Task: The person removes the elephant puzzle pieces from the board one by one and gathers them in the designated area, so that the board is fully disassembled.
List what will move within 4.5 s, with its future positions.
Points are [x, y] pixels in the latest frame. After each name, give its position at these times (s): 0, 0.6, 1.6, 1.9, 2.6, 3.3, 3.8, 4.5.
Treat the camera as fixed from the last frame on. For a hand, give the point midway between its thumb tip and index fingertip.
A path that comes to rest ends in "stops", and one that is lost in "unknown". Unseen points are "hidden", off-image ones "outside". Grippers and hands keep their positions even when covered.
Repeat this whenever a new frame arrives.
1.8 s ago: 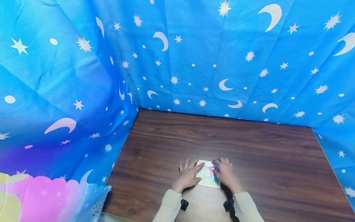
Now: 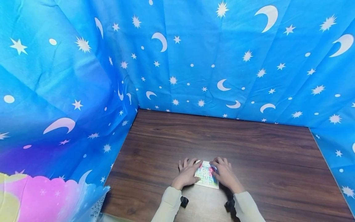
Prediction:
white and pink corner puzzle piece: [212, 169] [212, 169] [214, 168] [214, 168] [214, 168] [225, 165] [244, 162] [249, 164]
right hand: [213, 168] [213, 168] [217, 168] [218, 167] [218, 164] [229, 161] [247, 162] [253, 164]

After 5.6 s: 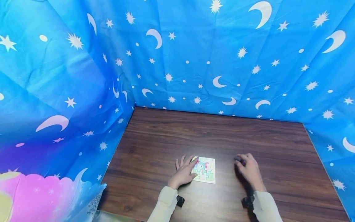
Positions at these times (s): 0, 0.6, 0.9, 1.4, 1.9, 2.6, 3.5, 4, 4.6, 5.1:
light blue edge puzzle piece: [204, 163] [204, 163] [204, 163] [204, 163] [203, 162] [204, 161] [224, 158] [239, 161] [236, 161] hidden
right hand: [238, 158] [209, 164] [210, 164] [209, 163] [209, 163] [210, 162] [231, 160] [246, 163] [244, 163] [227, 163]

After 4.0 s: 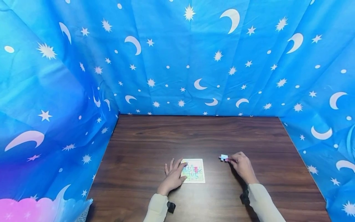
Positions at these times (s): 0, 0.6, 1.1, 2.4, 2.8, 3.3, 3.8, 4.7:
yellow and pink corner puzzle piece: [187, 163] [187, 163] [187, 163] [187, 163] [187, 163] [186, 163] [190, 163] [201, 159]
right hand: [231, 159] [229, 160] [213, 161] [190, 167] [190, 166] [190, 165] [195, 165] [205, 161]

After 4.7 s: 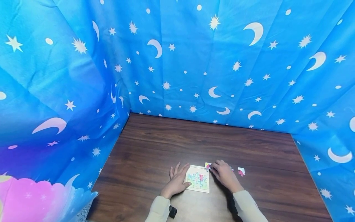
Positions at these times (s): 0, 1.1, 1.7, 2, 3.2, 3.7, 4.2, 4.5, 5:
yellow and pink corner puzzle piece: [209, 166] [217, 168] stops
pink and blue edge puzzle piece: [202, 178] [202, 178] [202, 178] [202, 178] [203, 174] [207, 172] [225, 173] [237, 177] [242, 181]
right hand: [213, 169] [222, 170] [212, 177] [208, 178] [208, 176] [213, 173] [232, 176] [243, 180] [248, 182]

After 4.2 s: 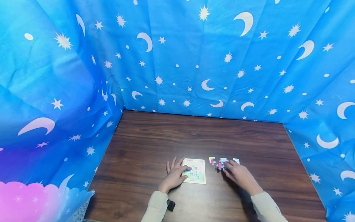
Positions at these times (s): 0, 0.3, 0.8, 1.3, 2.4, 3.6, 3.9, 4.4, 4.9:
pink and blue edge puzzle piece: [220, 165] [231, 168] [237, 172] hidden [237, 172] stops
blue multi-tabbed puzzle piece: [194, 170] [194, 170] [194, 170] [194, 170] [194, 170] [193, 170] [193, 169] [193, 169] [200, 165]
right hand: [227, 167] [237, 171] [242, 173] [233, 168] [197, 174] [197, 172] [198, 172] [197, 170] [205, 166]

